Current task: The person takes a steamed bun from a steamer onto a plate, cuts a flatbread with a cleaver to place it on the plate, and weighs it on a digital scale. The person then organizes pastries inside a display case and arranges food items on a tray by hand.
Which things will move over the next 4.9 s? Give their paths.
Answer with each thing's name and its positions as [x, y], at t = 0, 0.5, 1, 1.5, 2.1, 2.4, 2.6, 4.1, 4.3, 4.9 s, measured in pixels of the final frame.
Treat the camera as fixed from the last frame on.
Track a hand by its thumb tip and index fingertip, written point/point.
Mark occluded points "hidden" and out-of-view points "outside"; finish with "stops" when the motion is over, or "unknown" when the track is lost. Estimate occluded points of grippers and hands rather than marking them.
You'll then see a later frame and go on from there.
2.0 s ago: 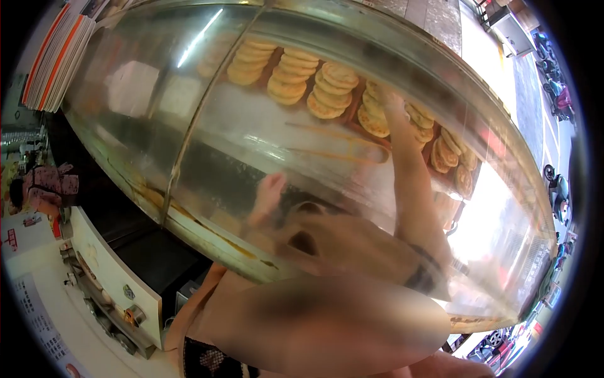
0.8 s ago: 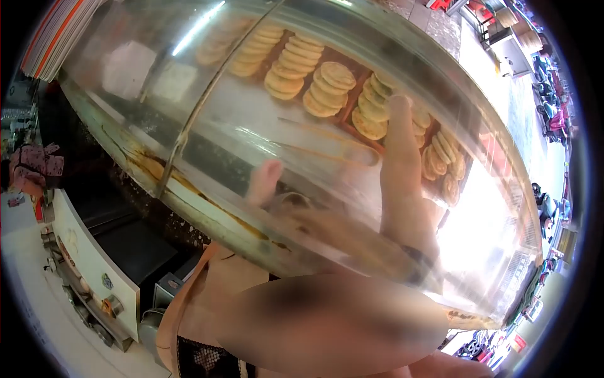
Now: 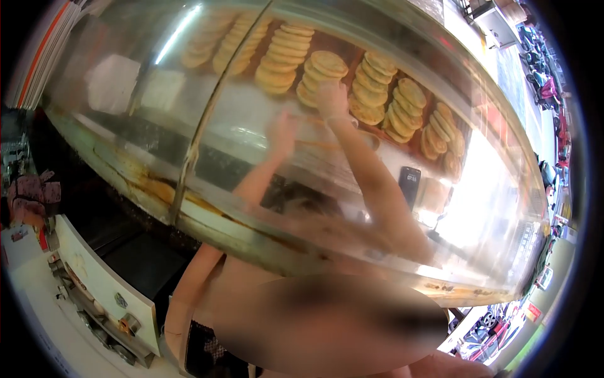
left hand: [297, 121]/[290, 115] [311, 103]/[308, 102] [312, 90]/[309, 95] [303, 132]/[310, 121] [309, 182]/[323, 159] [314, 150]/[306, 136] [323, 151]/[321, 131] [373, 195]/[374, 192] [373, 197]/[372, 193] [381, 214]/[381, 207]
right hand: [322, 92]/[322, 89] [319, 87]/[323, 78] [318, 96]/[323, 94] [287, 164]/[278, 141] [335, 168]/[338, 153] [334, 230]/[337, 223] [344, 233]/[347, 230] [376, 234]/[377, 232] stops

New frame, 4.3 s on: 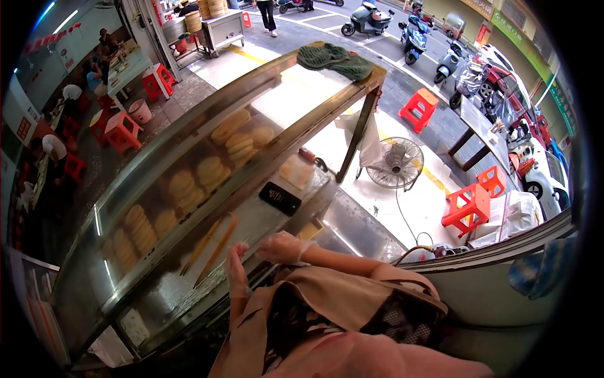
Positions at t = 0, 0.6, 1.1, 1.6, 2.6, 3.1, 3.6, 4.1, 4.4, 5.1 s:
left hand: [229, 247]/[240, 242] [240, 246]/[245, 241] [248, 247]/[248, 241] [250, 245]/[250, 240] [251, 249]/[248, 243] [243, 274]/[240, 271] [207, 348]/[204, 342] outside outside unknown
right hand: [261, 255]/[267, 252] [261, 256]/[266, 253] [258, 256]/[261, 253] [256, 254]/[259, 251] [259, 258]/[256, 254] [252, 280]/[249, 280] [215, 347]/[217, 345] outside outside unknown

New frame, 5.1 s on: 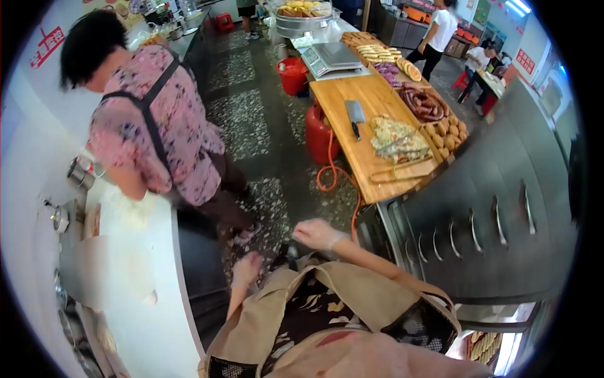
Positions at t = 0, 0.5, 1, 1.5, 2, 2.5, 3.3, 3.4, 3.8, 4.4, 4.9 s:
left hand: [261, 258]/[258, 254] [305, 119]/[307, 118] [258, 77]/[257, 78] [258, 42]/[258, 42] [269, 26]/[270, 27] [269, 17]/[269, 18] [268, 12]/[270, 15] [268, 11]/[270, 13] [264, 5]/[268, 6] [270, 6]/[272, 4] [281, 9]/[283, 6]
right hand: [295, 235]/[297, 234] [301, 131]/[302, 134] [265, 67]/[267, 70] [268, 38]/[270, 40] [263, 33]/[265, 35] [262, 23]/[264, 25] [255, 20]/[258, 22] [251, 20]/[254, 22] [256, 17]/[259, 17] [273, 12]/[274, 12] [273, 11]/[273, 12]

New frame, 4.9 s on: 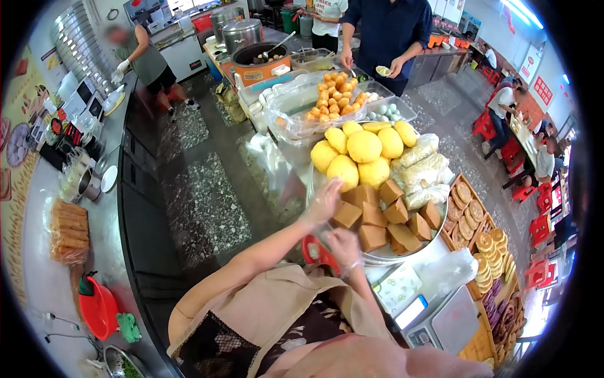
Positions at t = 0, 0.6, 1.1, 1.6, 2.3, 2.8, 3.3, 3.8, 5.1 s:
left hand: [335, 195]/[341, 181] [329, 196]/[335, 198] stops

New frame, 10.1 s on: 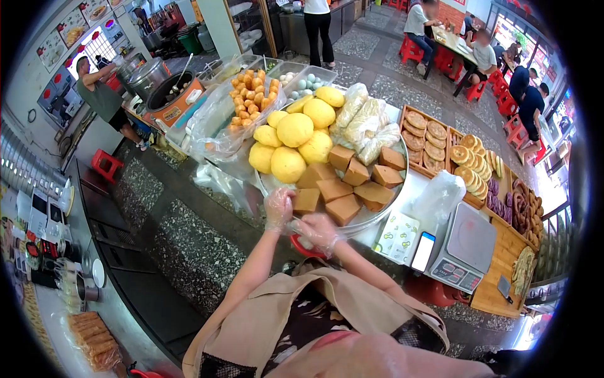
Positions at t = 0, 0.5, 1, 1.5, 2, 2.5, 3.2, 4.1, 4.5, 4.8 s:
left hand: [287, 196]/[291, 195] [288, 196]/[291, 195] [288, 196]/[291, 195] [287, 197]/[290, 195] [288, 196]/[291, 195] [287, 197]/[291, 196] [288, 198]/[292, 195] [289, 197]/[290, 194] [288, 196]/[289, 193] [281, 184]/[283, 181]
right hand: [297, 224]/[305, 229] [296, 224]/[305, 229] [297, 225]/[302, 229] [296, 224]/[304, 230] [296, 224]/[304, 229] [296, 225]/[303, 229] [298, 227]/[306, 231] [326, 243]/[333, 246] [325, 244]/[333, 249] [317, 241]/[325, 244]

